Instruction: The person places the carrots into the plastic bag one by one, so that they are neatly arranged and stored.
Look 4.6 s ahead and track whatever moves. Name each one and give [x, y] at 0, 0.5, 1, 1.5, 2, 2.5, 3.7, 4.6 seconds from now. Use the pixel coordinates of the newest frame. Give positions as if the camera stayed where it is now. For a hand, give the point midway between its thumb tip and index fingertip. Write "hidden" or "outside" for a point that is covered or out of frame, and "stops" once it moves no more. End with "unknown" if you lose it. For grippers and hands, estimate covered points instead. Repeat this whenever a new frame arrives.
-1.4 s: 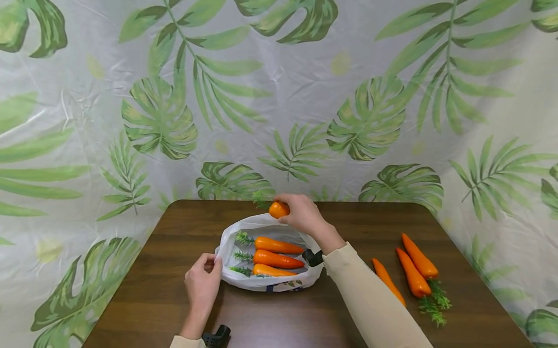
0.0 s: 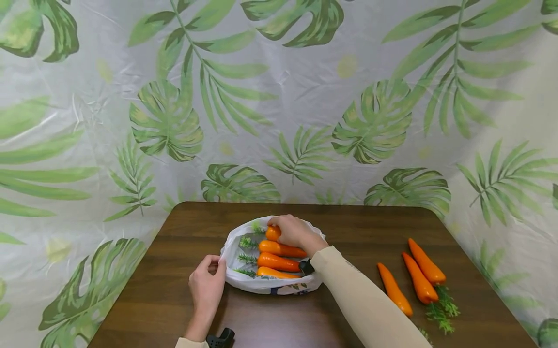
right hand: [277, 231] [277, 232] [277, 231] [285, 224] [299, 218] [330, 220] [387, 272] [391, 288]

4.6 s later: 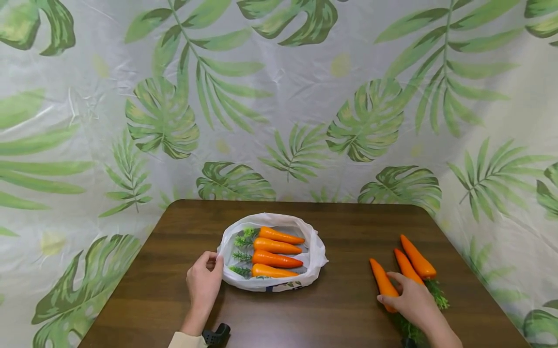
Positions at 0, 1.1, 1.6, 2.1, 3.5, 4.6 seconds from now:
orange carrot with green top: [385, 286] [365, 259] [344, 237] [317, 221] [259, 221] [265, 232]
right hand: [383, 283] [368, 263] [350, 241] [323, 227] [269, 226] [277, 233]

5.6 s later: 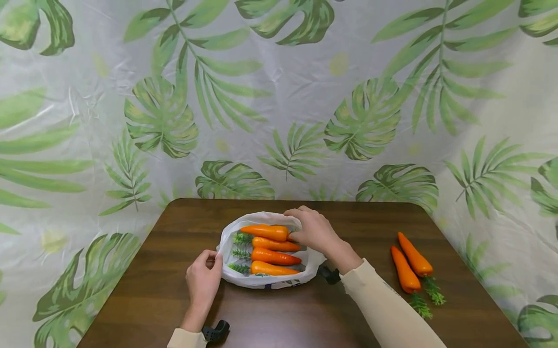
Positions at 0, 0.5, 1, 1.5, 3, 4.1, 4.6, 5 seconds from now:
red-orange carrot with green top: [405, 272] [405, 272] [405, 272] hidden [393, 269] [385, 263] [384, 258] [373, 248]
right hand: [291, 225] [316, 222] [344, 228] [370, 240] [390, 259] [386, 262] [384, 257] [375, 251]

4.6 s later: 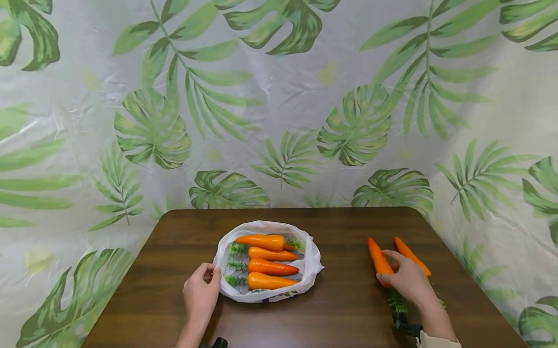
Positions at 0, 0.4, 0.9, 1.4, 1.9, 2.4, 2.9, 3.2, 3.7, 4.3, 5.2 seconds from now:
red-orange carrot with green top: [381, 263] [370, 254] [343, 240] [314, 230] [294, 224] [266, 223] [254, 240] [256, 248] [258, 252] [261, 253] [265, 255]
right hand: [381, 262] [372, 257] [349, 244] [322, 236] [303, 229] [277, 228] [265, 242] [268, 248] [270, 251] [270, 249] [311, 231]

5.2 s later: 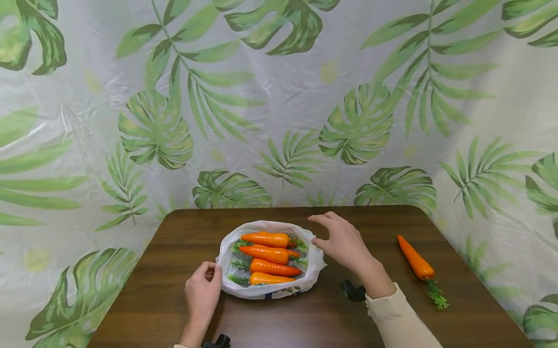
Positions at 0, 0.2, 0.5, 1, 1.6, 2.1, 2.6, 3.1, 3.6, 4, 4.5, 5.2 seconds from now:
orange carrot with green top: [417, 260] [417, 260] [417, 260] [415, 257] [412, 253] [415, 257] [414, 257] [412, 255] [407, 252] [400, 246] [388, 240] [365, 227]
right hand: [313, 230] [328, 231] [355, 235] [389, 246] [409, 252] [419, 260] [418, 261] [417, 260] [411, 258] [404, 253] [392, 245] [371, 234]

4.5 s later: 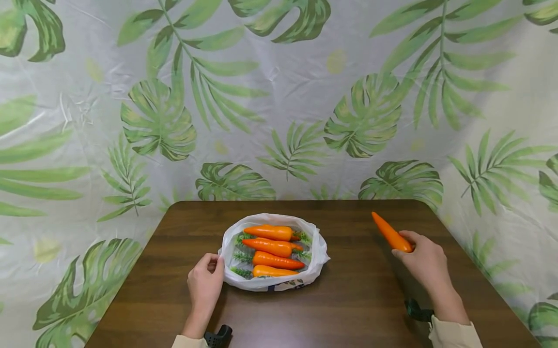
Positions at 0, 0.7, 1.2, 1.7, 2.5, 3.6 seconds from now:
orange carrot with green top: [393, 235] [370, 222] [350, 215] [329, 212] [285, 222] [260, 256]
right hand: [397, 240] [376, 229] [358, 221] [336, 219] [296, 228] [273, 257]

